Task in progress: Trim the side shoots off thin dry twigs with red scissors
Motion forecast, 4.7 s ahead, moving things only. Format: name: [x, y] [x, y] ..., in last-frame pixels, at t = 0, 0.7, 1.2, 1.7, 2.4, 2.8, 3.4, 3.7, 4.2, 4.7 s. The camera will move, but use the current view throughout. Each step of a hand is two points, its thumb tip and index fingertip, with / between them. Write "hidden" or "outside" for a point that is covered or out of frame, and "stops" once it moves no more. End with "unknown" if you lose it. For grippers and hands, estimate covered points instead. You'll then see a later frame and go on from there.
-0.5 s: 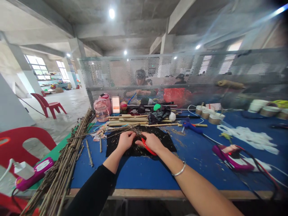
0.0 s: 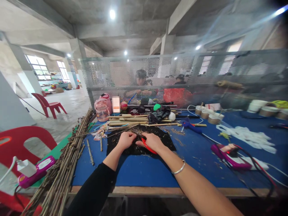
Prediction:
red-handled scissors: [143, 139] [141, 138] [142, 139] [142, 140] [146, 131] [145, 132] [146, 131] [149, 128] [147, 130] [142, 135]
left hand: [120, 134]/[120, 139] [121, 132]/[122, 134] [121, 132]/[122, 135] [120, 135]/[120, 138] [125, 137]/[124, 137] [125, 138]/[125, 137] [127, 136]/[125, 135] [126, 134]/[124, 134] [127, 137]/[125, 140] [121, 128]/[121, 130]
right hand: [121, 142]/[126, 138] [119, 142]/[123, 131] [120, 142]/[123, 134] [121, 142]/[126, 140] [125, 134]/[126, 126] [126, 135]/[126, 126] [126, 134]/[128, 125] [128, 132]/[130, 124] [127, 134]/[128, 126] [122, 138]/[125, 128]

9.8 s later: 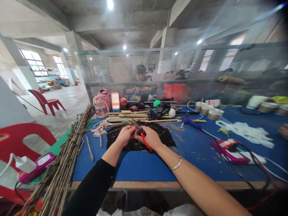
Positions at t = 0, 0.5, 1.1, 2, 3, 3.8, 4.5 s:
red-handled scissors: [142, 134] [142, 133] [143, 134] [142, 134] [145, 129] [148, 126] [156, 121]
thin dry twig: [115, 130] [115, 129] [113, 130] [112, 129] [111, 122] hidden hidden
left hand: [122, 126]/[121, 128] [121, 125]/[120, 126] [121, 126]/[122, 126] [118, 126]/[121, 128] [100, 123]/[101, 121] [104, 128]/[105, 128] [112, 125]/[115, 125]
right hand: [120, 135]/[123, 128] [121, 136]/[124, 126] [120, 136]/[122, 127] [120, 136]/[122, 128] [124, 130]/[126, 126] [129, 127]/[130, 123] [136, 120]/[138, 117]

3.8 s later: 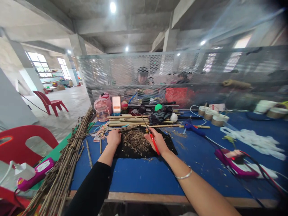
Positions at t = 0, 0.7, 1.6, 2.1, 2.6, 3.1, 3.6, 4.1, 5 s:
red-handled scissors: [150, 134] [158, 129] [156, 130] [152, 134] [149, 134] [151, 134] [150, 134] [152, 131] [153, 131]
thin dry twig: hidden hidden [119, 118] [133, 130] [130, 130] [129, 129] [128, 130] [129, 129] [134, 132]
left hand: [105, 133]/[105, 133] [112, 130]/[116, 130] [105, 116]/[106, 115] [121, 129]/[118, 128] [120, 129]/[116, 128] [121, 130]/[116, 128] [121, 132]/[116, 130] [124, 135]/[120, 133] [126, 136]/[128, 135]
right hand: [130, 134]/[130, 130] [137, 127]/[139, 124] [136, 129]/[137, 125] [130, 134]/[129, 131] [128, 136]/[128, 132] [129, 137]/[128, 131] [129, 138]/[128, 132] [131, 135]/[130, 128] [133, 128]/[132, 129]

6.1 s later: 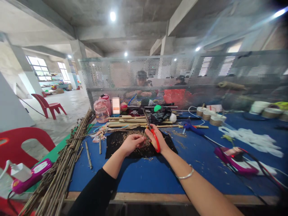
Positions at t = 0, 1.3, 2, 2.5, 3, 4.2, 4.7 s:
red-handled scissors: [151, 129] [145, 139] stops
thin dry twig: [135, 135] [131, 132] [130, 132] [129, 131] [129, 131] [129, 132] [130, 133]
left hand: [130, 137]/[130, 141] [124, 134]/[126, 136] [123, 134]/[125, 133] [123, 133]/[124, 134] [123, 133]/[124, 133] [122, 134]/[125, 136] [123, 135]/[125, 138]
right hand: [130, 129]/[130, 126] [123, 142]/[125, 132] [121, 143]/[124, 131] [122, 142]/[124, 134] stops

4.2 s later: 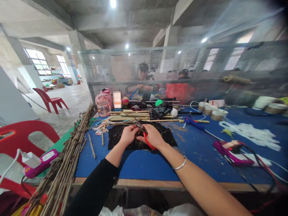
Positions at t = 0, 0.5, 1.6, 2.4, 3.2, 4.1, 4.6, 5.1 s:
right hand: [122, 136]/[126, 125] [123, 136]/[126, 127] [124, 134]/[126, 125] [123, 135]/[125, 129] [124, 134]/[125, 130] [123, 136]/[124, 131] [122, 136]/[125, 131] [123, 134]/[126, 128]

